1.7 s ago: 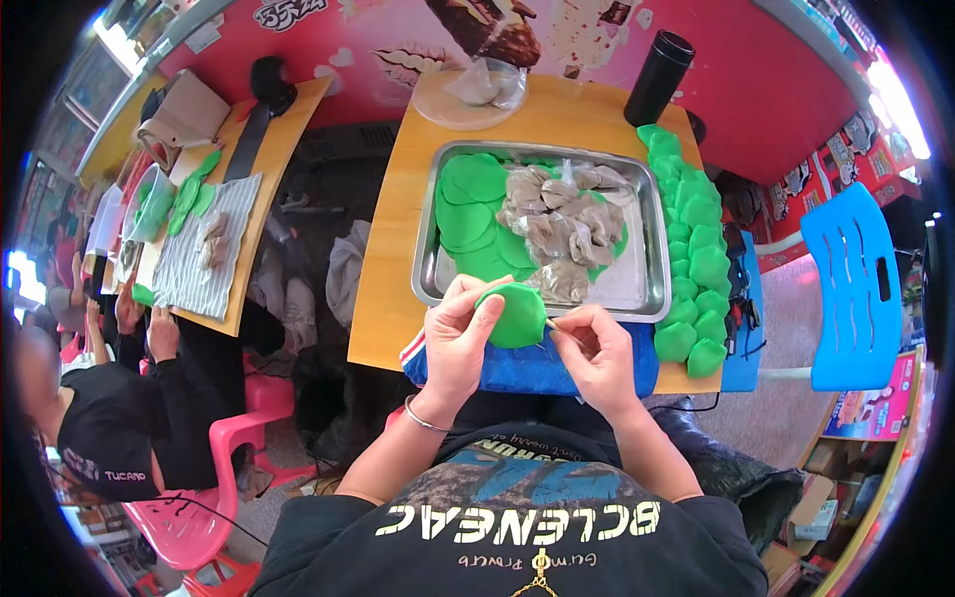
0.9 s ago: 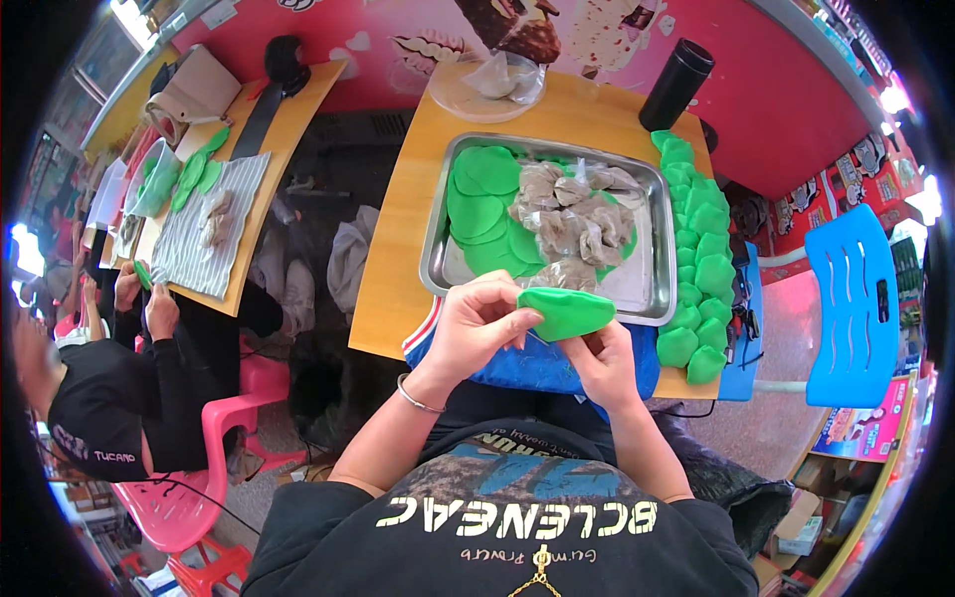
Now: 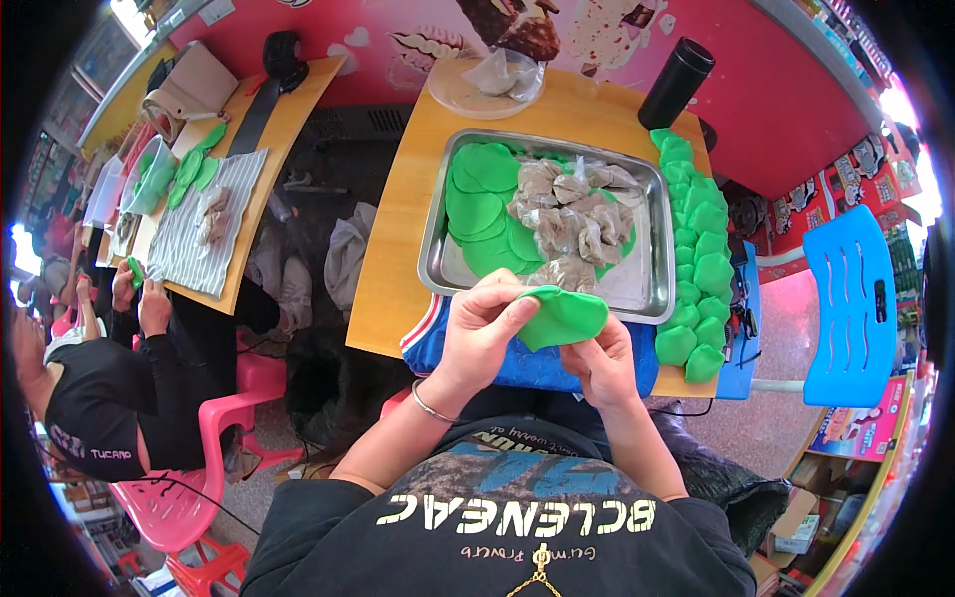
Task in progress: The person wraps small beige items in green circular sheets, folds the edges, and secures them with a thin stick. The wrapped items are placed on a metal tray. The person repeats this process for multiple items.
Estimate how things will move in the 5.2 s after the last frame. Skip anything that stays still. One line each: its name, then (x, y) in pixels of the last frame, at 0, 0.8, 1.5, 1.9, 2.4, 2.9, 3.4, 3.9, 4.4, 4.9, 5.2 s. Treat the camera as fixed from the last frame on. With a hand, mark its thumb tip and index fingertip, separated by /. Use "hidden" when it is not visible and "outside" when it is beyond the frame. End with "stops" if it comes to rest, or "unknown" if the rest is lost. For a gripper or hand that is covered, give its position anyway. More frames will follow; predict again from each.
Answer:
green circular sheet pouch: (563, 316) (551, 319) (550, 319) (552, 320) (536, 318) (492, 287) (511, 302) (526, 332) (541, 351) (545, 380) (545, 366)
thin metal stick: hidden hidden hidden hidden hidden (528, 331) (581, 353) stops
small clear bag of beige filling: (595, 243) (595, 243) (595, 243) (595, 243) (595, 243) (595, 243) (595, 243) (585, 272) (581, 279) (581, 309) (576, 290)
left hand: (532, 304)/(543, 298) (537, 304)/(543, 288) (532, 305)/(535, 288) (531, 306)/(535, 298) (522, 287)/(525, 285) (454, 254)/(464, 253) (484, 280)/(487, 273) (563, 279)/(553, 252) (567, 296)/(564, 271) (575, 322)/(589, 316) (570, 305)/(573, 300)
right hand: (572, 332)/(562, 310) (565, 336)/(557, 311) (561, 333)/(559, 312) (567, 335)/(560, 312) (561, 329)/(556, 303) (574, 336)/(571, 319) (607, 274)/(612, 258) (612, 254)/(608, 252) (589, 271)/(587, 254) (598, 258)/(595, 235) (603, 256)/(591, 244)

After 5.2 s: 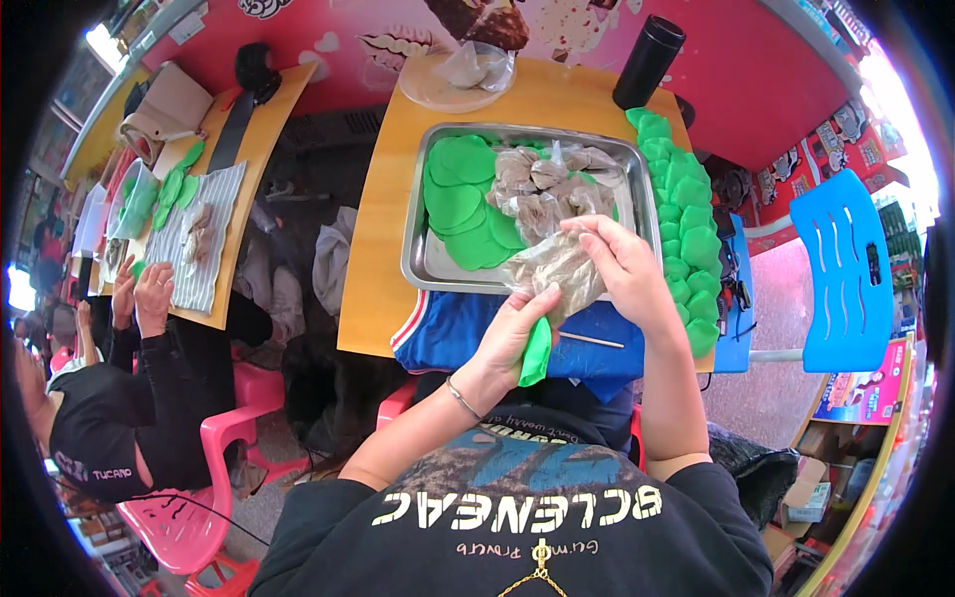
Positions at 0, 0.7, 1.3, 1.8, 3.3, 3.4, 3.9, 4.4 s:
green circular sheet pouch: (536, 352) (528, 308) (524, 282) (541, 292) (522, 308) stops
small clear bag of beige filling: (561, 273) (608, 276) (617, 277) (589, 274) (560, 303) stops
left hand: (556, 289)/(559, 284) (513, 276)/(527, 273) (494, 255)/(504, 255) (540, 282)/(535, 272) (520, 285)/(513, 286) (519, 287)/(513, 286) (542, 307)/(540, 303) (522, 285)/(523, 285)
right hand: (585, 237)/(572, 226) (606, 281)/(591, 260) (596, 291)/(595, 257) (567, 292)/(569, 273) (550, 320)/(541, 302) (547, 322)/(535, 300) (544, 305)/(557, 291) (553, 299)/(553, 292)

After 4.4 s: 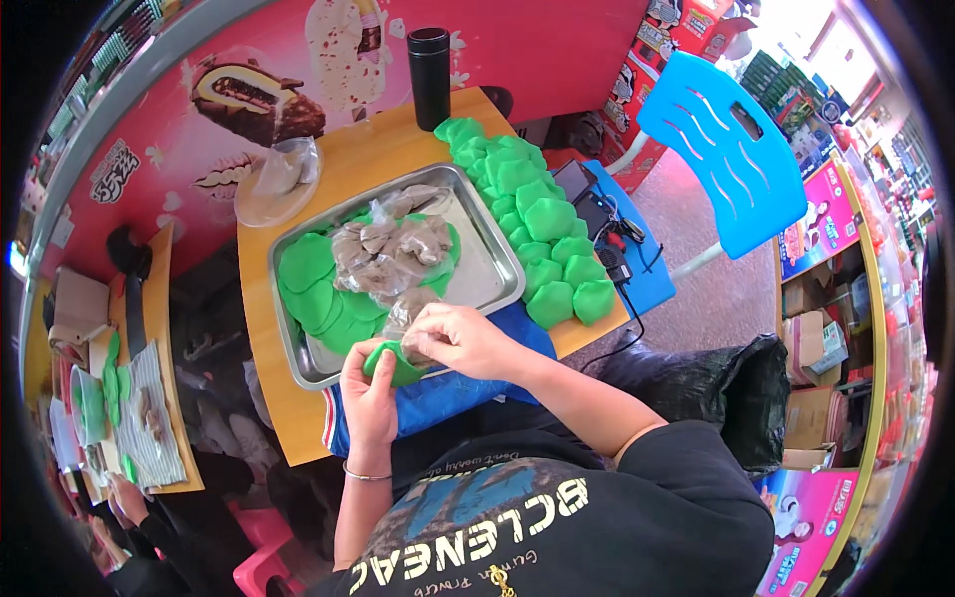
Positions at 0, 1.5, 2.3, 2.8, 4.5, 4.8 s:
green circular sheet pouch: (397, 364) (387, 350) (395, 359) (412, 366) (414, 395) (416, 398)
small clear bag of beige filling: (421, 346) (417, 336) (422, 337) (420, 337) (437, 371) (438, 374)
left hand: (384, 352)/(385, 351) (385, 348)/(387, 330) (399, 367)/(384, 338) (392, 359)/(399, 355) (421, 379)/(423, 379) (415, 380)/(418, 381)
right hand: (415, 350)/(416, 343) (419, 354)/(409, 322) (426, 348)/(410, 325) (425, 341)/(411, 327) (432, 382)/(426, 362) (431, 384)/(423, 367)

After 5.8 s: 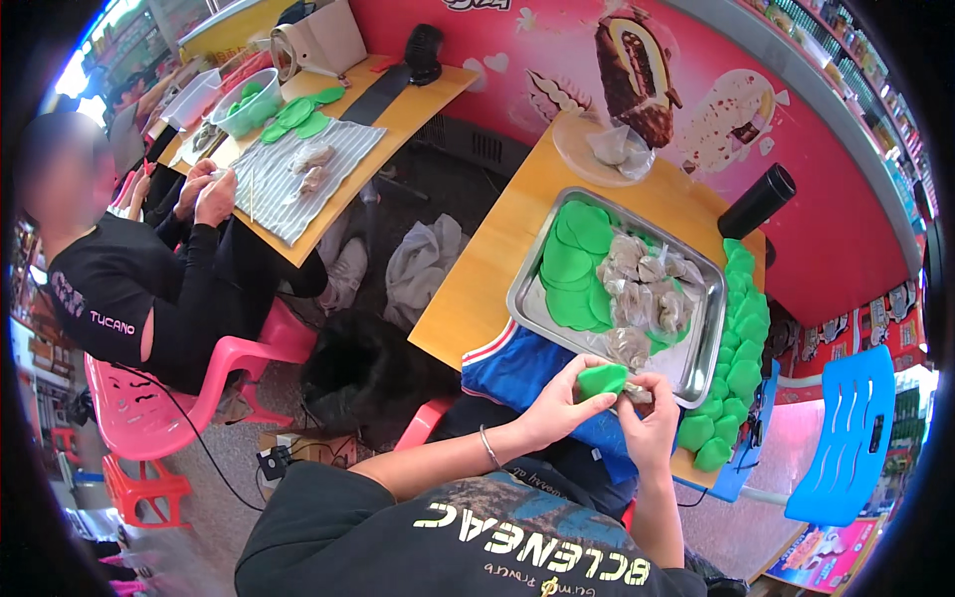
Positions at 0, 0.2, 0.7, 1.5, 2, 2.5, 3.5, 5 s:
small clear bag of beige filling: (637, 393) (634, 383) (632, 385) (635, 383) (621, 380) (633, 372) (615, 384) (631, 373)
left hand: (613, 394)/(613, 372) (605, 380)/(603, 344) (605, 389)/(597, 338) (598, 373)/(601, 358) (591, 362)/(597, 363) (598, 361)/(603, 363) (602, 364)/(603, 361) (609, 362)/(613, 355)
right hand: (619, 398)/(629, 383) (619, 392)/(637, 367) (616, 393)/(630, 369) (620, 393)/(630, 358) (615, 388)/(623, 369) (632, 372)/(641, 359) (608, 395)/(612, 375) (625, 382)/(643, 376)

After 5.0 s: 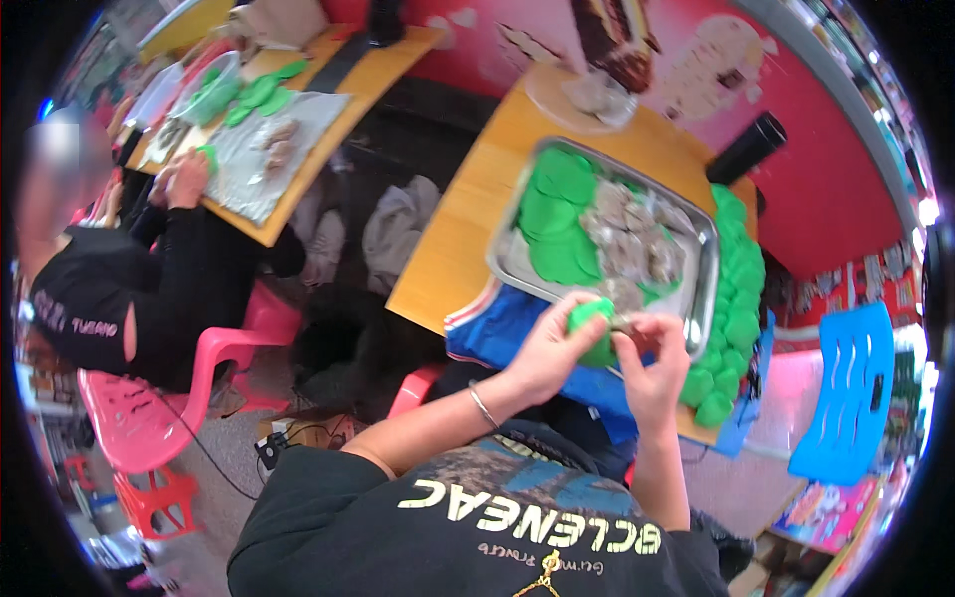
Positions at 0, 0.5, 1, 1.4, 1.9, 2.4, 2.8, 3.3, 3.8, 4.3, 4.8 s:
green circular sheet pouch: (592, 325) (590, 329) (595, 315) (590, 322) (595, 323) (604, 318) (597, 318) (588, 316) (589, 305) (578, 279) (579, 289)
small clear bag of beige filling: (624, 327) (613, 333) (617, 310) (610, 324) (616, 323) (619, 329) (606, 334) (597, 328) hidden hidden hidden
left hand: (599, 316)/(603, 309) (596, 306)/(602, 310) (592, 296)/(603, 300) (586, 297)/(600, 306) (603, 306)/(612, 314) (590, 297)/(602, 295) (589, 288)/(599, 288) (579, 280)/(590, 283) (585, 279)/(588, 256) (575, 273)/(578, 250) (573, 269)/(583, 264)
right hand: (618, 337)/(636, 330) (590, 355)/(614, 349) (608, 338)/(626, 325) (597, 347)/(616, 329) (613, 339)/(626, 325) (630, 331)/(637, 320) (617, 339)/(621, 330) (588, 343)/(598, 331) (594, 328)/(597, 303) (568, 327)/(584, 295) (582, 327)/(600, 300)

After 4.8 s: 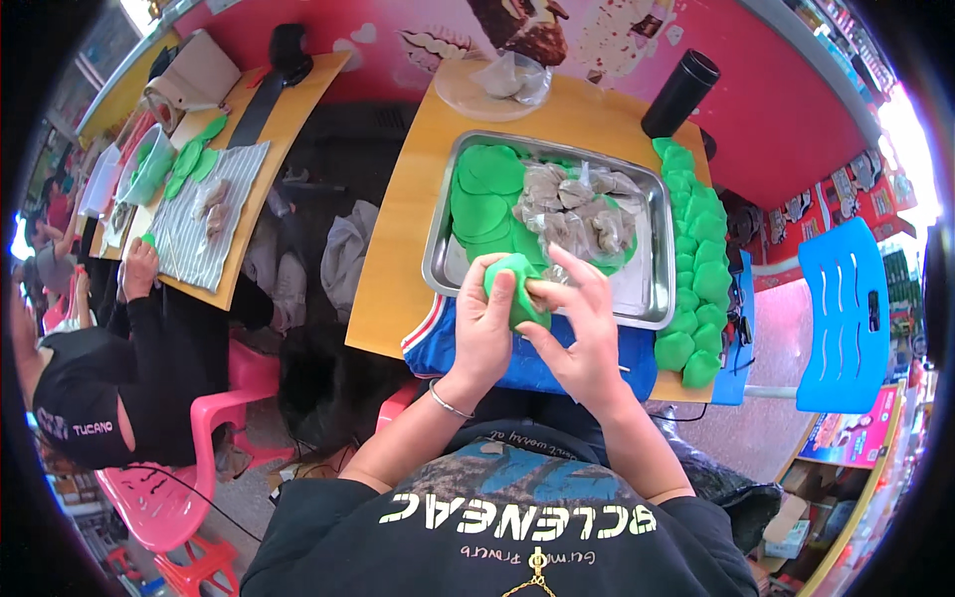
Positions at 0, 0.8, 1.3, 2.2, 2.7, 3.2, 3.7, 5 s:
green circular sheet pouch: (516, 288) (524, 296) (515, 296) (513, 290) (554, 316) (568, 323) (620, 330) (709, 297)
left hand: (504, 270)/(516, 261) (504, 280)/(516, 267) (505, 279)/(510, 254) (511, 279)/(522, 268) (544, 300)/(545, 300) (544, 288)/(559, 290) (532, 271)/(586, 267) (531, 299)/(545, 304)
right hand: (529, 325)/(540, 295) (539, 327)/(560, 308) (533, 331)/(539, 312) (530, 320)/(529, 290) (561, 318)/(586, 314) (570, 312)/(583, 307) (622, 310)/(632, 311) (710, 293)/(724, 285)

